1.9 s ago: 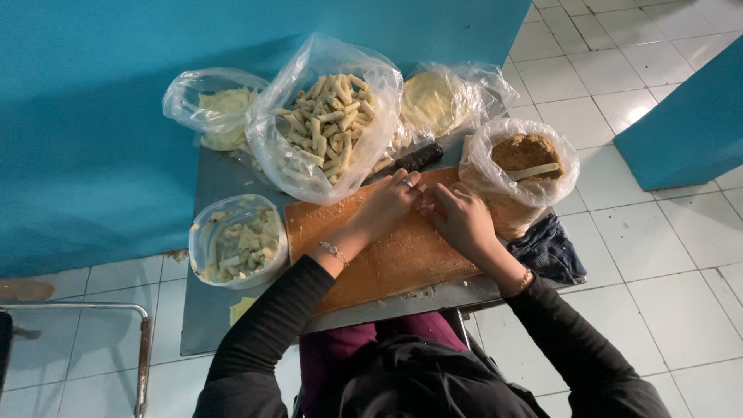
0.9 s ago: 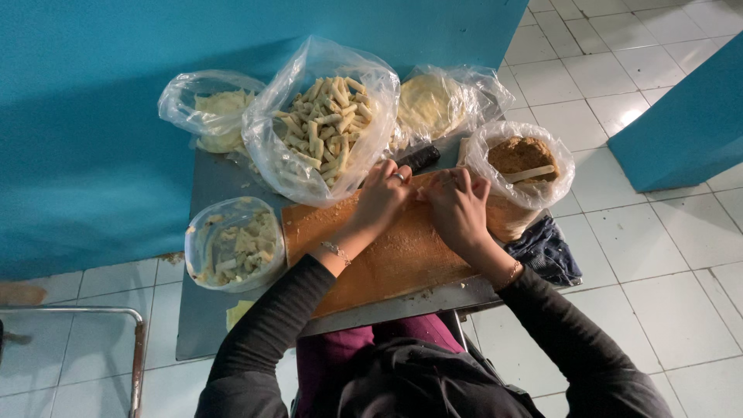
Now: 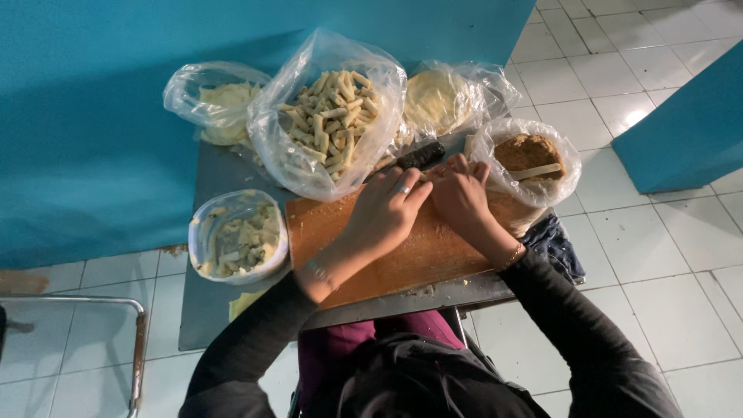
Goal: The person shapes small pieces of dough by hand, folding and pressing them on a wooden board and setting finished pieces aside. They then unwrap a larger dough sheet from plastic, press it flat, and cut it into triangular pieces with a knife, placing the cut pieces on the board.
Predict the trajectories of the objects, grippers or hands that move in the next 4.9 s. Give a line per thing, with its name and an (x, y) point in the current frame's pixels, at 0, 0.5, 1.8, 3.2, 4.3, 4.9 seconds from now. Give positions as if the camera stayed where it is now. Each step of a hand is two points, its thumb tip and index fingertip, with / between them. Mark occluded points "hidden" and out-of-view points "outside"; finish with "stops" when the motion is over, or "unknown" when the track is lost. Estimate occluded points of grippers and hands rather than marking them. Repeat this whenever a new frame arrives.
stack of pale yellow dough wrappers: (243, 305) (243, 305) (369, 266) (373, 278) (382, 274) (380, 280)
wrinkled yellow dough wrapper: hidden hidden hidden hidden (507, 205) (459, 238)
left hand: (412, 203)/(426, 185) (267, 299)/(256, 288) (360, 261)/(370, 239) (384, 267)/(382, 259) (384, 269)/(375, 256) (389, 269)/(389, 266)
right hand: (434, 184)/(430, 177) (373, 194)/(366, 181) (385, 285)/(387, 245) (401, 259)/(399, 259) (509, 208)/(511, 204) (410, 265)/(411, 253)

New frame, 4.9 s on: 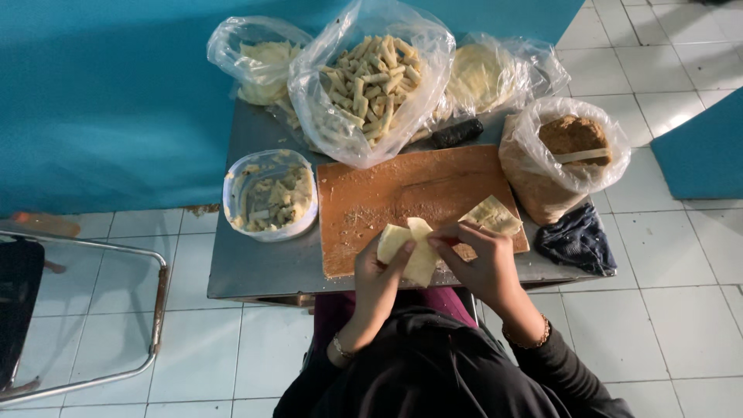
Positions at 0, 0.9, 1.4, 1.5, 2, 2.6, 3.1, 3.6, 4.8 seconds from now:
stack of pale yellow dough wrappers: (410, 248) (410, 256) (409, 259) (409, 259) (416, 265) (418, 270) (417, 271) (420, 268) (413, 268)
thin pale triangular dough wrapper: hidden (427, 232) (423, 226) (423, 226) (432, 236) (434, 239) (437, 248) (430, 254) (399, 232)
left hand: (411, 244)/(411, 242) (415, 251)/(417, 241) (421, 253)/(417, 237) (420, 250)/(419, 235) (420, 258)/(424, 239) (432, 262)/(429, 244) (421, 256)/(423, 237) (429, 263)/(433, 234) (405, 241)/(389, 220)
right hand: (433, 242)/(435, 230) (436, 251)/(431, 236) (432, 256)/(427, 232) (433, 254)/(429, 230) (438, 258)/(438, 224) (441, 262)/(438, 225) (459, 251)/(458, 214) (437, 257)/(438, 216) (413, 229)/(409, 220)

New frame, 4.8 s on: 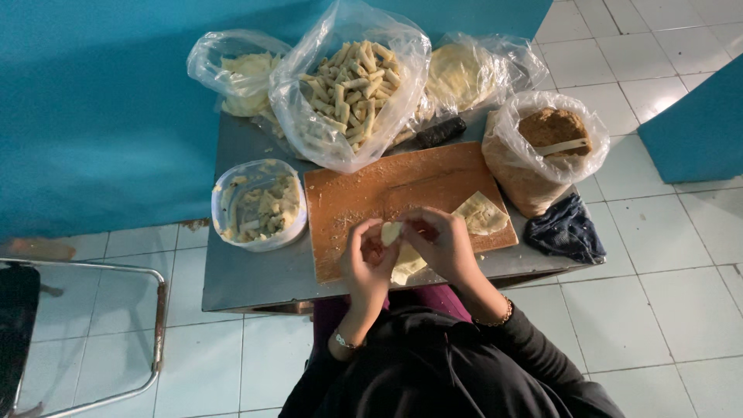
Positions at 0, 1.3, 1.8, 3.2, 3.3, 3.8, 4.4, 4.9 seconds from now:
thin pale triangular dough wrapper: (391, 233) (406, 217) (406, 228) (417, 224) (415, 223) (414, 229) (405, 236) (407, 238)
left hand: (398, 241)/(380, 222) (391, 233)/(388, 220) (394, 232)/(389, 229) (396, 238)/(391, 231) (407, 245)/(397, 230) (410, 244)/(404, 237) (399, 244)/(396, 239) (394, 249)/(391, 245)
right hand: (405, 229)/(401, 220) (418, 215)/(414, 213) (419, 219)/(415, 215) (435, 214)/(435, 211) (433, 214)/(432, 213) (425, 223)/(423, 223) (417, 242)/(416, 237) (422, 240)/(421, 234)

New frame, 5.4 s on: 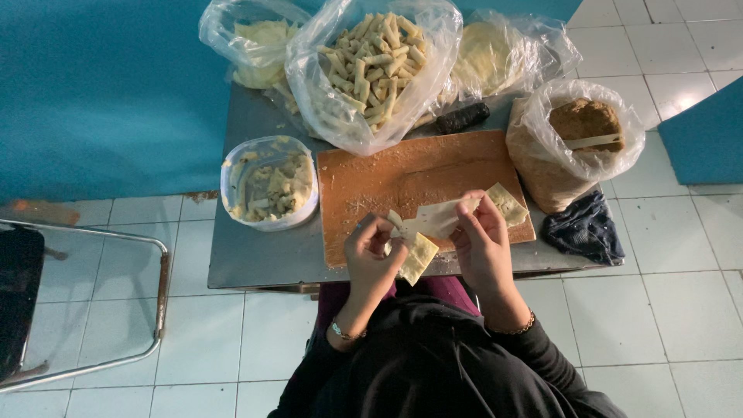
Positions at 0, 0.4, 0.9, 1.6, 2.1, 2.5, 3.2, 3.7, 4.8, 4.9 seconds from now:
stack of pale yellow dough wrappers: (417, 259) (417, 259) (417, 259) (417, 259) (417, 259) (417, 259) (417, 259) (414, 244) (407, 228) (412, 222)
thin pale triangular dough wrapper: (439, 217) (442, 214) (431, 219) (488, 196) (487, 192) (475, 186) (450, 173) stops
left hand: (405, 240)/(398, 240) (410, 233)/(402, 226) (416, 231)/(404, 235) (416, 244)/(404, 245) (420, 224)/(423, 215) (411, 222)/(416, 213) (251, 17)/outside (383, 211)/(379, 189) (404, 235)/(406, 226) (399, 236)/(409, 223)
right hand: (463, 206)/(461, 201) (469, 207)/(469, 200) (434, 224)/(448, 199) (474, 195)/(503, 181) (485, 194)/(511, 159) (440, 191)/(442, 141) (424, 231)/(423, 205) (407, 258)/(413, 219) (415, 271)/(418, 223) (420, 259)/(424, 223)

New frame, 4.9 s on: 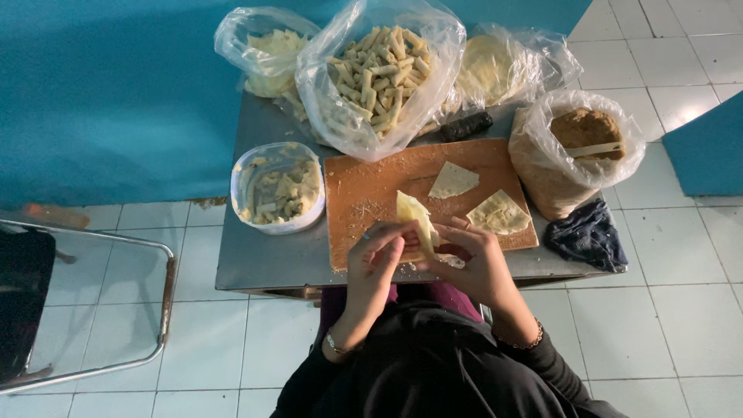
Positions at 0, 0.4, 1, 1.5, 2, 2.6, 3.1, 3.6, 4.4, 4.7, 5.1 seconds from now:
stack of pale yellow dough wrappers: (417, 225) (433, 213) (420, 235) (418, 237) (422, 246) (412, 249) (394, 243) (337, 188) (330, 203) (351, 227) (382, 235)
left hand: (403, 242)/(413, 228) (420, 243)/(410, 231) (408, 240)/(406, 233) (410, 249)/(410, 239) (415, 249)/(415, 246) (404, 248)/(408, 239) (380, 238)/(383, 232) (341, 190)/(331, 203) (313, 196)/(321, 178) (343, 209)/(344, 212) (397, 245)/(387, 219)
right hand: (424, 265)/(428, 229) (450, 229)/(444, 202) (425, 251)/(429, 227) (424, 251)/(434, 225) (443, 228)/(445, 225) (420, 255)/(428, 226) (422, 219)/(420, 210) (350, 206)/(339, 177) (293, 89)/(270, 62) (348, 206)/(326, 190) (407, 224)/(381, 221)

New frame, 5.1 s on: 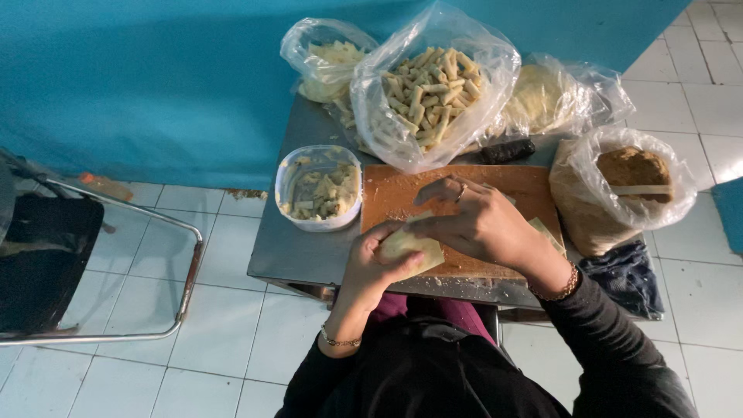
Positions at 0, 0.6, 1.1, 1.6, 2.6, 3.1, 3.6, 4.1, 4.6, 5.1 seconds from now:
stack of pale yellow dough wrappers: (410, 246) (424, 235) (417, 210) (429, 239) (439, 223) (453, 238) (459, 250) stops
thin translucent dough wrapper: hidden hidden hidden hidden (461, 261) (468, 258) (479, 251) (457, 232) (447, 242) (434, 238)
left hand: (421, 259)/(415, 232) (420, 252)/(413, 236) (410, 236)/(406, 225) (416, 239)/(417, 241) (430, 246)/(411, 250) (422, 254)/(424, 247) (434, 258)/(443, 249) (452, 259)/(445, 236) (431, 248)/(433, 247) (400, 238)/(399, 244)
right hand: (435, 239)/(411, 232) (443, 216)/(441, 209) (425, 258)/(420, 239) (439, 244)/(432, 228) (462, 259)/(447, 253) (468, 246)/(461, 237) (490, 239)/(482, 225) (469, 237)/(467, 236) (457, 242)/(458, 241) (464, 240)/(462, 230)

